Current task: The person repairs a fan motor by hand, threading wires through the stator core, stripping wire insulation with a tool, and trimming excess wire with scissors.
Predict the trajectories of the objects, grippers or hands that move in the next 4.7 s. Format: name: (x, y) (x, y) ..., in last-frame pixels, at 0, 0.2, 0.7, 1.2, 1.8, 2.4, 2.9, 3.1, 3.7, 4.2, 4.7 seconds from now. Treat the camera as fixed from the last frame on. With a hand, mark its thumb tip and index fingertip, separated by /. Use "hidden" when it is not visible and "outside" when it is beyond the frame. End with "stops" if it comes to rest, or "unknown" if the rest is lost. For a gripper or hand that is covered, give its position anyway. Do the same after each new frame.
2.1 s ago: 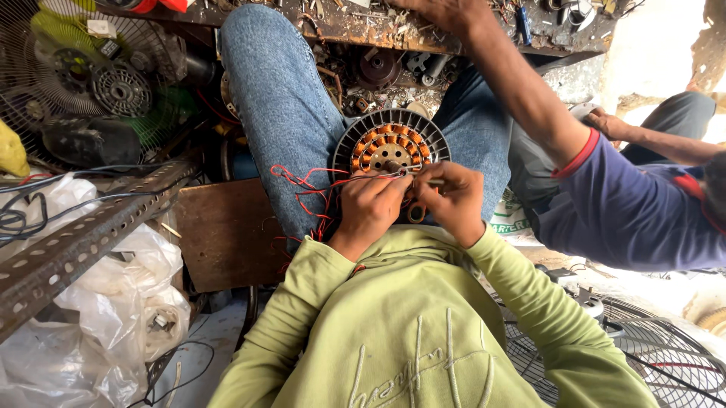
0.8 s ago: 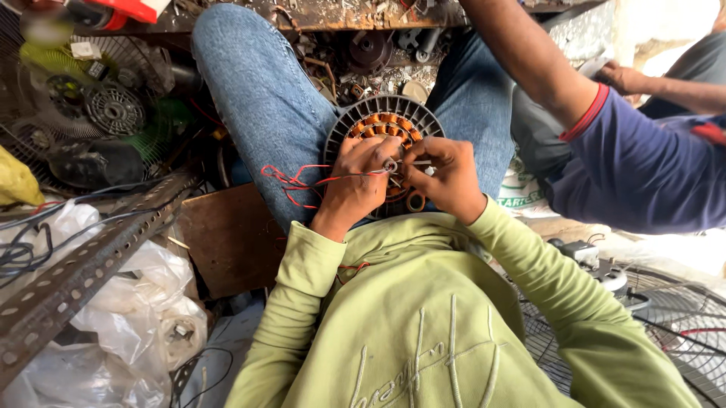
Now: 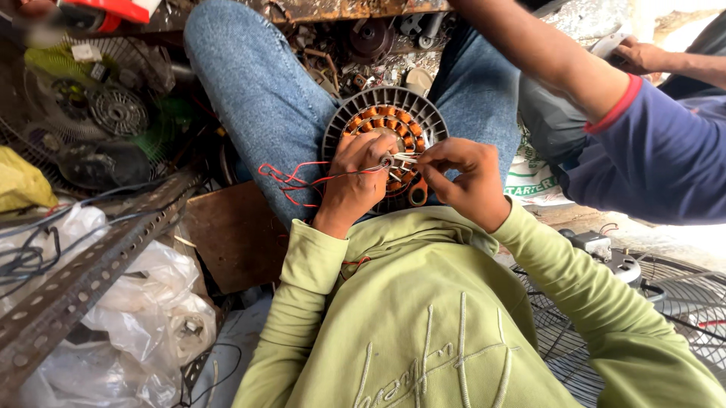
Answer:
left hand: (384, 157)/(391, 137) (399, 174)/(388, 170) (388, 171)/(400, 159) (395, 174)/(402, 158) (395, 182)/(403, 173) (385, 200)/(379, 190) (389, 188)/(390, 181) (394, 179)/(403, 163) (388, 176)/(394, 169) stops
right hand: (421, 168)/(422, 163) (418, 171)/(422, 167) (412, 180)/(410, 167) (408, 175)/(403, 176) (412, 185)/(417, 180) (418, 157)/(415, 146) (417, 154)/(418, 154) (416, 161)/(413, 163) (409, 185)/(408, 181) (415, 187)/(411, 161) (403, 182)/(406, 171)

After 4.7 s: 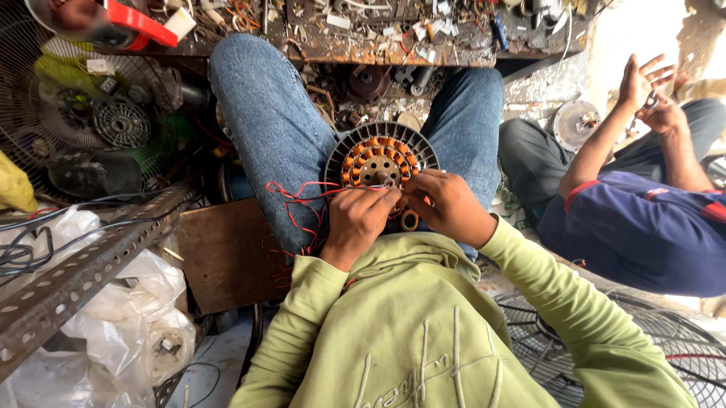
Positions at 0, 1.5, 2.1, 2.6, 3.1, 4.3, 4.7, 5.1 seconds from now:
right hand: (404, 203)/(407, 193) (405, 198)/(401, 189) (407, 177)/(409, 176) (414, 194)/(394, 189) (410, 191)/(399, 176) (407, 185)/(411, 195) (415, 196)/(404, 184) (417, 189)/(407, 178)

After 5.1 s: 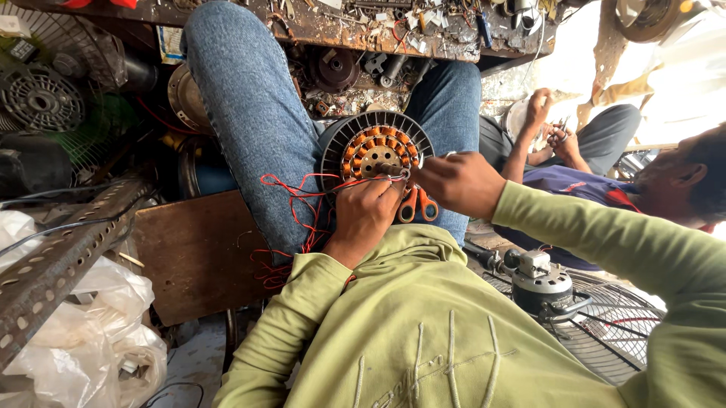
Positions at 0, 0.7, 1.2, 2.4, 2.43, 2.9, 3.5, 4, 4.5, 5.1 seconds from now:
right hand: (426, 185)/(416, 174) (423, 193)/(414, 178) (421, 191)/(422, 182) (417, 186)/(416, 185) (418, 183)/(417, 186) (419, 198)/(415, 190) (418, 181)/(413, 185) (411, 188)/(414, 196) (420, 190)/(416, 184) (415, 194)/(415, 191)

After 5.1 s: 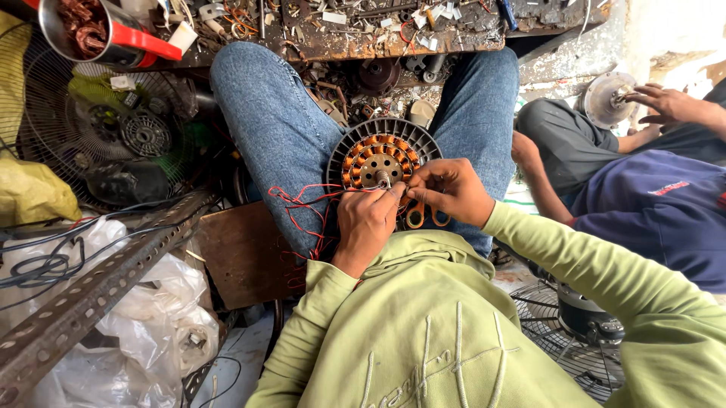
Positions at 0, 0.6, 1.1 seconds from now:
left hand: (397, 199)/(403, 184) (391, 197)/(386, 188) (383, 198)/(378, 191)
right hand: (413, 193)/(412, 190) (407, 190)/(406, 184) (393, 196)/(392, 185)

